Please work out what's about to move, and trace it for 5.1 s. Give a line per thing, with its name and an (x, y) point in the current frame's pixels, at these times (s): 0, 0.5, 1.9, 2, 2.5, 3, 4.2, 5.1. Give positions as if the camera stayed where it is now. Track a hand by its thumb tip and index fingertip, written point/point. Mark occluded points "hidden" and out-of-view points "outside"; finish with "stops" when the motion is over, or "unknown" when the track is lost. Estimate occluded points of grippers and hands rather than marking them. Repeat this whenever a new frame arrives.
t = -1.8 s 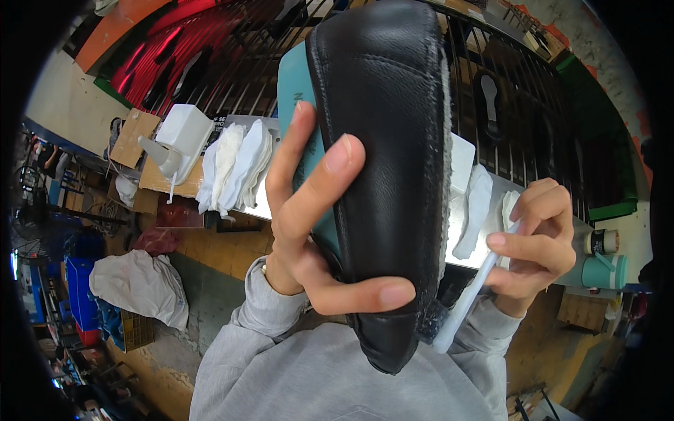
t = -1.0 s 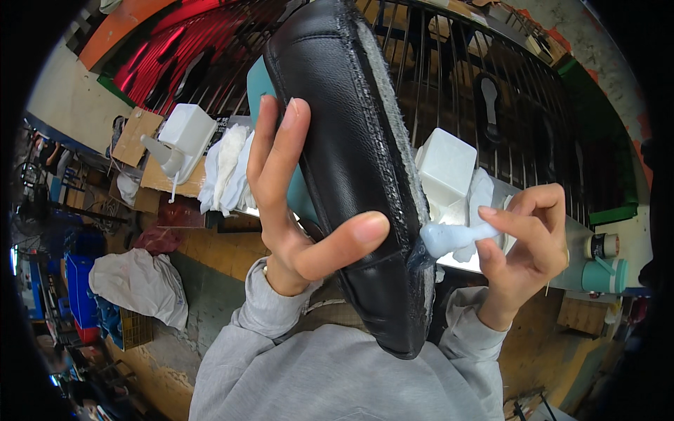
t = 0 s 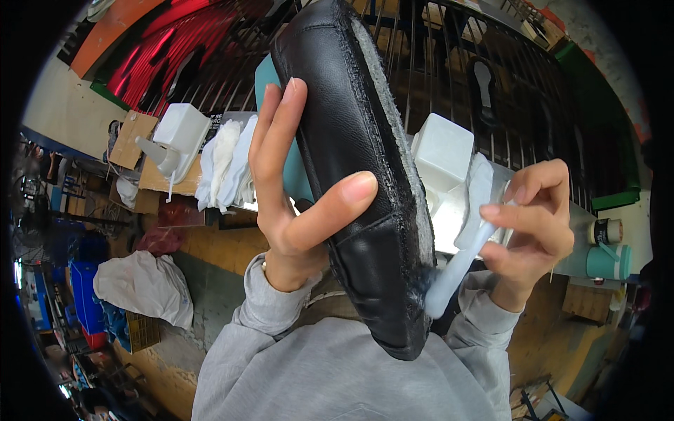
black leather shoe on a teal last: (358, 179) (234, 223) (340, 193) (343, 195) (345, 200) (355, 206) (366, 251) (319, 218)
pale blue toothbrush: (465, 258) (452, 199) (438, 210) (442, 199) (457, 287) (456, 261) (420, 255) (459, 217)
left hand: (391, 192)/(367, 179) (302, 171)/(228, 146) (373, 189)/(316, 153) (377, 190)/(318, 153) (368, 177)/(296, 126) (375, 183)/(310, 124) (377, 330)/(405, 231) (248, 244)/(294, 205)
right hand: (453, 260)/(486, 208) (463, 210)/(475, 201) (429, 231)/(456, 189) (430, 219)/(461, 176) (436, 297)/(457, 243) (437, 276)/(461, 216) (415, 265)/(422, 200) (461, 222)/(465, 214)

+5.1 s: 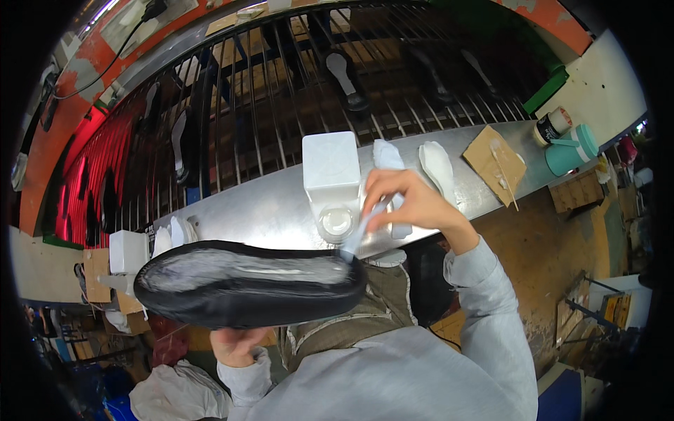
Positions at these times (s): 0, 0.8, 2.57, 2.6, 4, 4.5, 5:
black leather shoe on a teal last: (251, 284) (165, 317) (263, 246) (265, 242) (254, 261) (267, 262) (277, 261)
pale blue toothbrush: (363, 223) (401, 145) (297, 77) (304, 93) (353, 222) (284, 218) (304, 145)
pale blue-white sole filler pad: (392, 174) (392, 174) (249, 249) (252, 246) (265, 246) (291, 252) (301, 254)
left hand: (206, 331)/(229, 283) (130, 312)/(147, 226) (191, 258)/(247, 206) (191, 252)/(246, 204) (185, 267)/(226, 228) (194, 294)/(238, 241) (196, 290)/(240, 243)
right hand: (367, 228)/(369, 217) (403, 159)/(402, 149) (244, 225)/(273, 128) (254, 246)/(281, 143) (360, 223)/(361, 200) (307, 225)/(293, 183) (332, 166)/(327, 117)

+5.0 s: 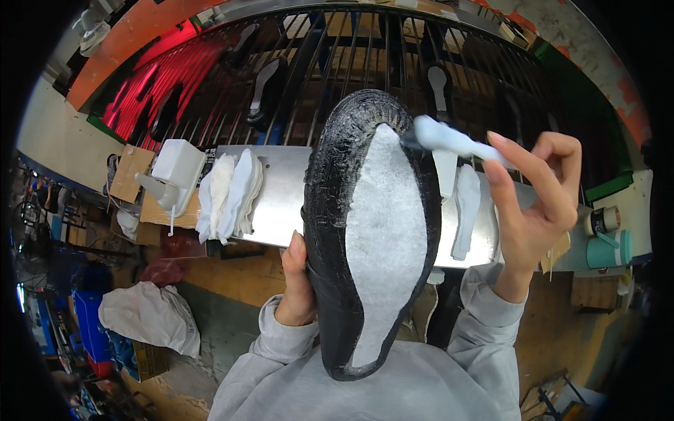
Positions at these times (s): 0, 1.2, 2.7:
black leather shoe on a teal last: (369, 234) (338, 127) hidden
pale blue toothbrush: (463, 144) (509, 222) (521, 223)
pale blue-white sole filler pad: (384, 237) (337, 106) hidden
left hand: (276, 228)/(329, 201) (336, 119)/(356, 115) (431, 106)/(421, 79)
right hand: (473, 173)/(498, 135) (500, 232)/(499, 223) (518, 231)/(521, 223)

